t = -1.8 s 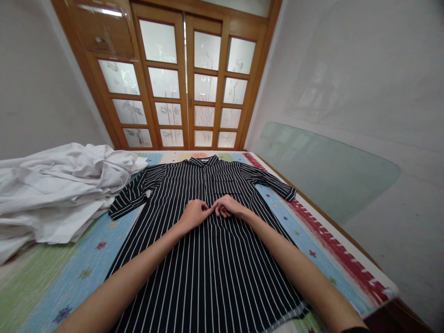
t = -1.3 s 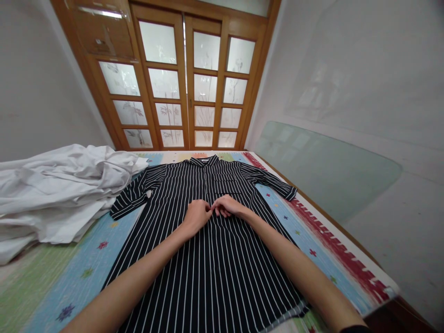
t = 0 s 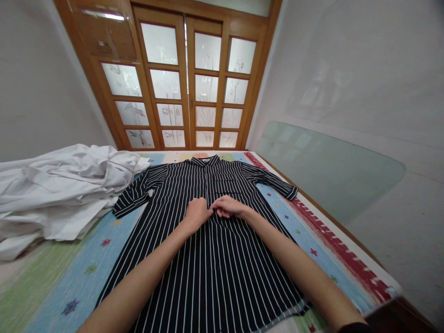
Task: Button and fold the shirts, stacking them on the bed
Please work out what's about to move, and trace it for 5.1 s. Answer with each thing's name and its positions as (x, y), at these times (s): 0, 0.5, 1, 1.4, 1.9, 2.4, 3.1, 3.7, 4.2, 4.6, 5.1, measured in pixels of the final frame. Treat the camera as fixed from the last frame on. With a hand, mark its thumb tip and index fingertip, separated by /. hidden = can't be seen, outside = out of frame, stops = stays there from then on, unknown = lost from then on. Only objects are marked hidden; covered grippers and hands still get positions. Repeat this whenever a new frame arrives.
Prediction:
left hand: (209, 210)/(205, 210) (213, 210)/(206, 213) (214, 208)/(208, 214) (208, 211)/(208, 209) (209, 213)/(207, 207) (209, 209)/(206, 206) (201, 218)/(201, 218) (208, 234)/(215, 234) (210, 237)/(211, 236) stops
right hand: (214, 208)/(211, 212) (214, 208)/(213, 213) (214, 207)/(214, 211) (213, 207)/(212, 210) (212, 210)/(212, 210) (212, 211)/(213, 212) (210, 219)/(207, 213) (213, 235)/(218, 240) (218, 236)/(214, 239) stops

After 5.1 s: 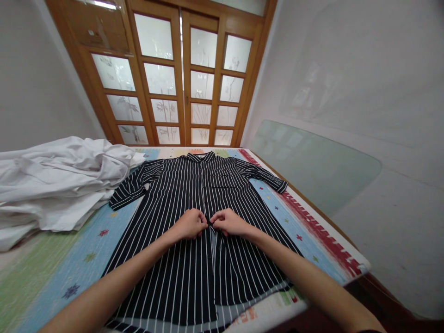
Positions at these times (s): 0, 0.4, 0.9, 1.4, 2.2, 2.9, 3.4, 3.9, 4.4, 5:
left hand: (206, 226)/(207, 228) (209, 225)/(205, 230) (207, 224)/(208, 226) (210, 225)/(204, 220) (211, 220)/(206, 227) (206, 225)/(205, 228) (205, 226)/(204, 227) (205, 226)/(203, 218) stops

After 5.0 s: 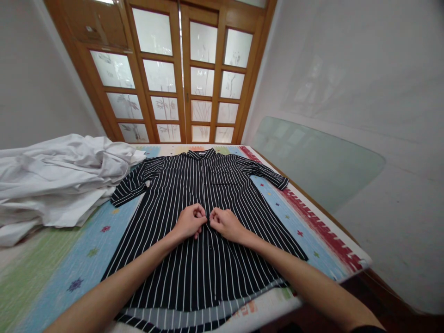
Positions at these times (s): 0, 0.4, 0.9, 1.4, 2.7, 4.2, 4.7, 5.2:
left hand: (205, 220)/(205, 217) (205, 220)/(207, 218) (205, 218)/(207, 218) (202, 221)/(206, 222) (206, 251)/(210, 255) (216, 251)/(211, 257) stops
right hand: (211, 222)/(210, 223) (211, 222)/(210, 223) (211, 222)/(210, 224) (211, 220)/(208, 220) (211, 257)/(218, 258) (219, 247)/(218, 249) stops

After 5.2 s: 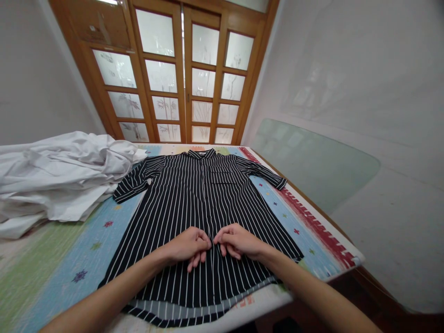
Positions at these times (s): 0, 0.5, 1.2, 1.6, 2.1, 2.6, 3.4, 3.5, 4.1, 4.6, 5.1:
right hand: (217, 240)/(215, 245) (213, 247)/(213, 244) (212, 248)/(211, 243) (213, 249)/(211, 245) (211, 250)/(210, 244) (212, 246)/(211, 244) stops

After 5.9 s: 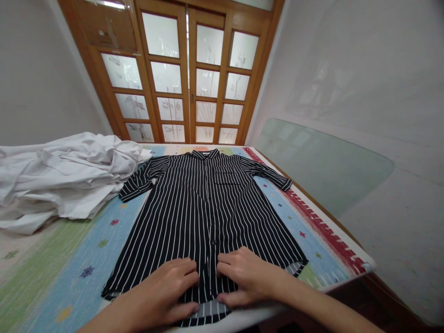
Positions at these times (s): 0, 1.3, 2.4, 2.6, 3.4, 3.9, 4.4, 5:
black shirt with white stripes: (208, 215) (209, 216) (208, 214) (206, 213) (205, 206) stops
right hand: (220, 301)/(225, 281) (223, 308)/(226, 306) (208, 185)/(207, 181) (206, 177)/(207, 172) (193, 166)/(194, 157) (188, 160)/(193, 154) (186, 160)/(191, 154) (194, 158)/(206, 153)

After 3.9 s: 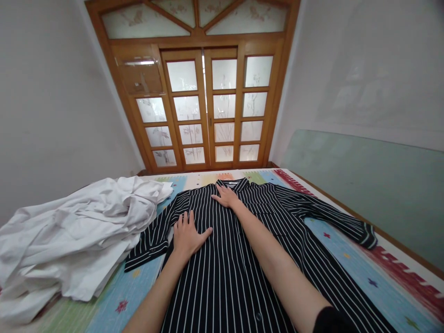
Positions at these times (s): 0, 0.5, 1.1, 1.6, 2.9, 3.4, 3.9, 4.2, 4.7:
right hand: (212, 195)/(216, 186) (210, 194)/(215, 185) (219, 191)/(232, 183) (231, 186)/(239, 182) (247, 189)/(256, 185) (273, 193)/(275, 189) (322, 222)/(316, 214) (346, 223)/(342, 220) (357, 217)/(362, 223)

